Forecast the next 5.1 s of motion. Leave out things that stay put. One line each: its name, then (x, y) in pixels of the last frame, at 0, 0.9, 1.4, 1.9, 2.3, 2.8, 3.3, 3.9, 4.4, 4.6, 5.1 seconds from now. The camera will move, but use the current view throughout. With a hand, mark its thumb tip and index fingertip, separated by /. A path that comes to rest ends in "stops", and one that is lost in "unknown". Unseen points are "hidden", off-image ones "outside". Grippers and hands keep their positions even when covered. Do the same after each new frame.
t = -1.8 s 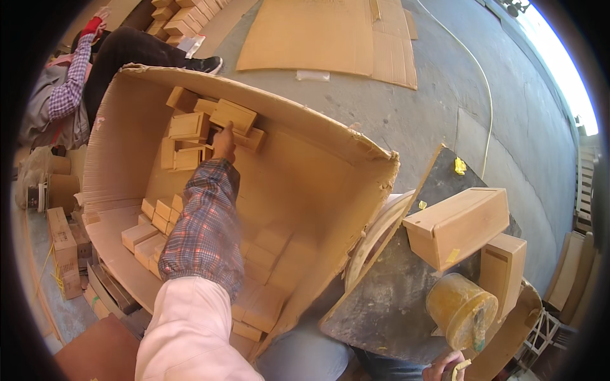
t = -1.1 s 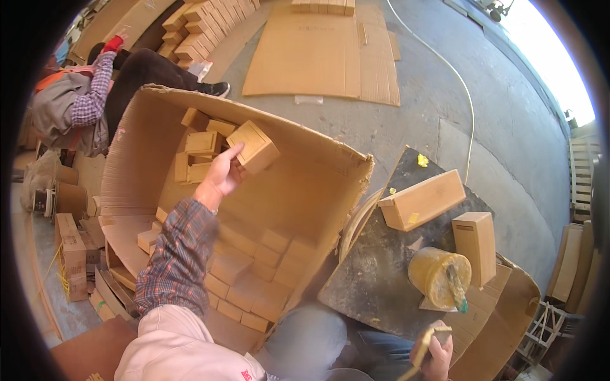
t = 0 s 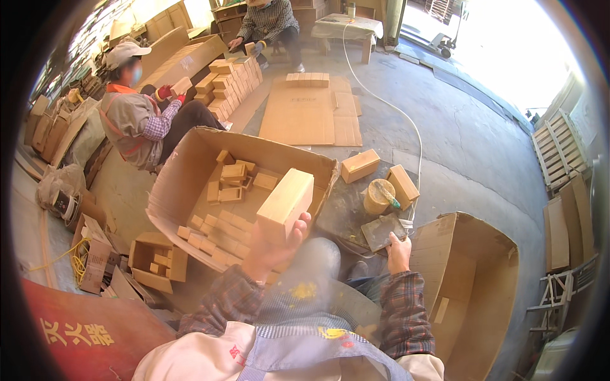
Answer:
small wooden box: (285, 205) (351, 252) (332, 264) (345, 315) (339, 313) (331, 311) stops
green-handled putty knife: (388, 195) (388, 195) (388, 195) (387, 191) (411, 203) (408, 210) (406, 207) (393, 199) (380, 193) (376, 195) (375, 193)
round yellow-stained jar lid: (382, 191) (382, 191) (382, 191) (382, 191) (382, 191) (382, 195) (378, 195) (376, 188) (355, 180) stops
left hand: (273, 207)/(299, 201) (319, 272)/(309, 243) (332, 280)/(327, 248) (329, 323)/(336, 306) (348, 318)/(357, 319) (381, 209)/(383, 178) (379, 208)/(379, 181) (380, 200)/(369, 175) (354, 183)/(351, 178) stops
right hand: (390, 232)/(395, 230) (340, 276)/(346, 247) (355, 275)/(353, 256) (386, 196)/(393, 193) (408, 210)/(410, 209) (408, 216)/(407, 218) (405, 214)/(405, 211) (366, 213)/(381, 196) (384, 197)/(386, 197) (378, 196)/(380, 194) (376, 195)/(380, 194)

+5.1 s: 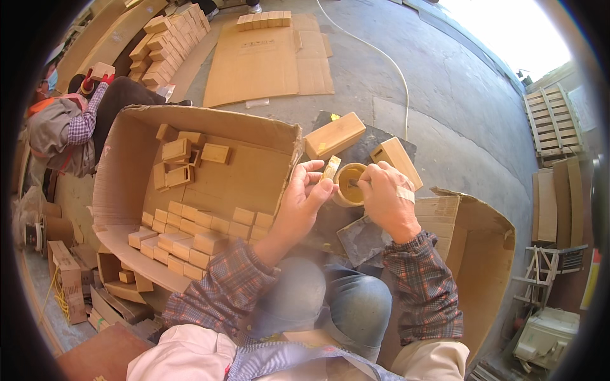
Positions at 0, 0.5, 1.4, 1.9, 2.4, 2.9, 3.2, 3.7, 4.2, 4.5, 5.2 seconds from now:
small wooden box: (310, 338) (310, 338) (310, 338) (310, 338) (310, 338) (318, 342) (304, 343) (277, 369) stops
green-handled putty knife: (358, 184) (357, 188) (364, 186) (416, 200) (440, 260) (423, 312) (399, 360) outside outside stops
round yellow-stained jar lid: (330, 170) (329, 170) (327, 169) (355, 181) stops
left hand: (326, 175)/(322, 164) (325, 174)/(322, 163) (323, 173)/(322, 163) (361, 202)/(352, 157) (367, 286)/(372, 236) (304, 356)/(320, 333) (293, 353)/(304, 335) (276, 379)/(283, 359) stops
right hand: (360, 184)/(366, 182) (363, 186)/(368, 186) (368, 183)/(373, 184) (418, 201)/(415, 203) (442, 251)/(439, 251) (419, 301)/(418, 292) (396, 337)/(395, 331) (316, 372)/(313, 369) (310, 371)/(306, 367) (310, 373)/(308, 370) (307, 380)/(307, 376)

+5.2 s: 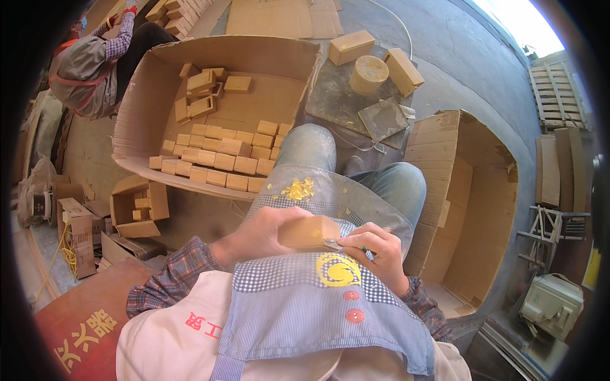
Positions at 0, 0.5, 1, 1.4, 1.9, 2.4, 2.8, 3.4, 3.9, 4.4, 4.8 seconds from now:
small wooden box: (309, 233) (308, 231) (307, 232) (306, 230) (305, 199) (300, 172) (306, 172) (310, 176) (307, 166) (316, 170) (318, 183)
green-handled putty knife: (351, 248) (348, 245) (351, 224) (347, 235) (382, 87) (372, 65) (372, 65) (372, 65) (371, 65) (359, 158) (357, 178)
left hand: (308, 253)/(315, 222) (305, 250)/(314, 219) (306, 250)/(314, 220) (304, 249)/(313, 219) (300, 220)/(307, 185) (298, 189)/(296, 157) (304, 192)/(298, 160) (309, 196)/(304, 158) (308, 187)/(305, 152) (313, 194)/(313, 154) (315, 209)/(317, 166)
right hand: (340, 250)/(341, 240) (340, 250)/(340, 241) (346, 227)/(342, 225) (341, 234)/(335, 232) (386, 92)/(386, 89) (341, 144)/(342, 137) (326, 178)/(328, 169) (355, 158)/(356, 156) (373, 70)/(382, 66) (364, 166)/(356, 154) (367, 188)/(360, 176)

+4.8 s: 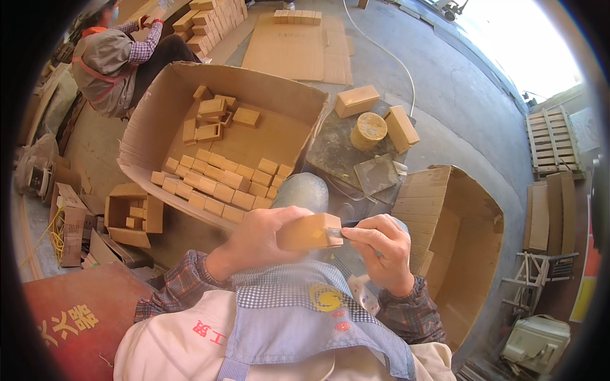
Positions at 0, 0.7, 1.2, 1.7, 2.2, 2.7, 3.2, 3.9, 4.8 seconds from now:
small wooden box: (310, 232) (311, 229) (310, 213) (343, 232) (343, 252) (340, 252) (343, 246) (325, 217) (298, 226)
dark square sanding pad: (376, 174) (376, 174) (376, 174) (376, 174) (376, 174) (376, 174) (376, 174) (376, 174) (316, 244)
green-handled putty knife: (343, 234) (359, 202) (374, 130) stops
left hand: (304, 254)/(311, 216) (304, 251)/(310, 213) (305, 233)/(307, 197) (336, 224)/(333, 201) (332, 237)/(341, 225) (328, 233)/(333, 226) (287, 233)/(282, 228) (323, 235)/(315, 204) (299, 237)/(291, 216)
right hand: (352, 241)/(347, 232) (370, 206)/(364, 203) (372, 136)/(381, 132) (359, 232)/(340, 207) (359, 246)/(340, 215) (355, 246)/(337, 216) (364, 240)/(347, 220) (340, 208)/(331, 198) (312, 220)/(319, 220)

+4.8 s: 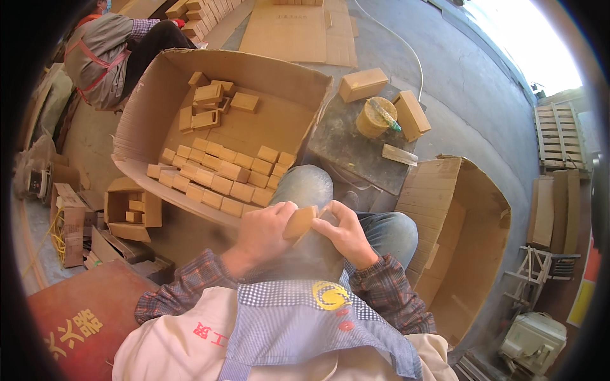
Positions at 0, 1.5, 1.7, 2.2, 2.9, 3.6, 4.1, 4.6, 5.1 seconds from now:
small wooden box: (299, 223) (286, 228) (288, 229) (297, 210) (292, 190) (299, 194) (298, 192) (301, 226) (305, 213)
dark square sanding pad: (319, 243) (317, 228) (319, 226) (336, 263) (357, 287) (345, 280) (343, 292) (349, 276) (362, 256)
left hand: (301, 234)/(292, 212) (296, 233)/(297, 217) (295, 231)/(299, 218) (301, 227)/(292, 202) (272, 168)/(305, 171) (284, 173)/(312, 179) (281, 173)/(310, 175) (300, 229)/(303, 194) (298, 230)/(304, 196)
right hand: (315, 218)/(322, 217) (308, 220)/(320, 223) (309, 222)/(324, 225) (321, 254)/(329, 253) (345, 225)/(343, 229) (330, 203)/(321, 215) (320, 232)/(330, 201) (313, 240)/(317, 206) (354, 234)/(364, 220)

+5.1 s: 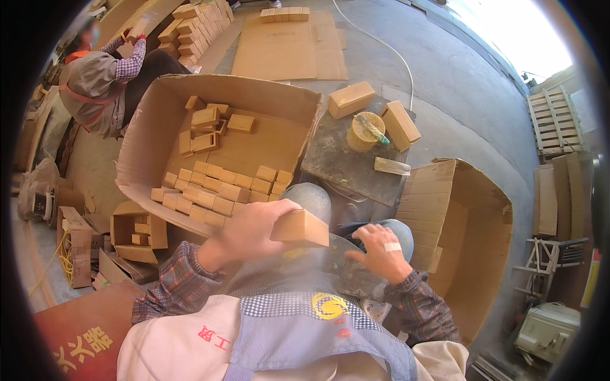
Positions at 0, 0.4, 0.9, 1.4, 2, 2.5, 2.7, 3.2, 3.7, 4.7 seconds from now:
small wooden box: (300, 230) (296, 232) (291, 224) (290, 222) (292, 227) (293, 227) (293, 227) (291, 236) (293, 239) (282, 219)
dark square sanding pad: (353, 267) (367, 243) (367, 243) (367, 243) (367, 243) (367, 243) (357, 265) (300, 298) (307, 262) (379, 183)
green-handled putty knife: (374, 130) (369, 126) (320, 222) (308, 229) (364, 182) (375, 132) stops
left hand: (295, 246)/(299, 214) (291, 242)/(302, 213) (288, 240)/(296, 209) (288, 240)/(294, 209) (284, 241)/(294, 211) (286, 243)/(294, 212) (289, 243)/(296, 212) (290, 251)/(297, 222) (290, 254)/(300, 225) (270, 241)/(267, 200)
right hand: (352, 245)/(361, 231) (372, 131)/(380, 127) (331, 229)/(321, 218) (316, 235)/(310, 226) (362, 183)/(360, 176) (373, 199)/(384, 186) (358, 273)/(368, 256) (318, 249)/(326, 237) (324, 238)/(326, 228) (380, 163)/(397, 163)

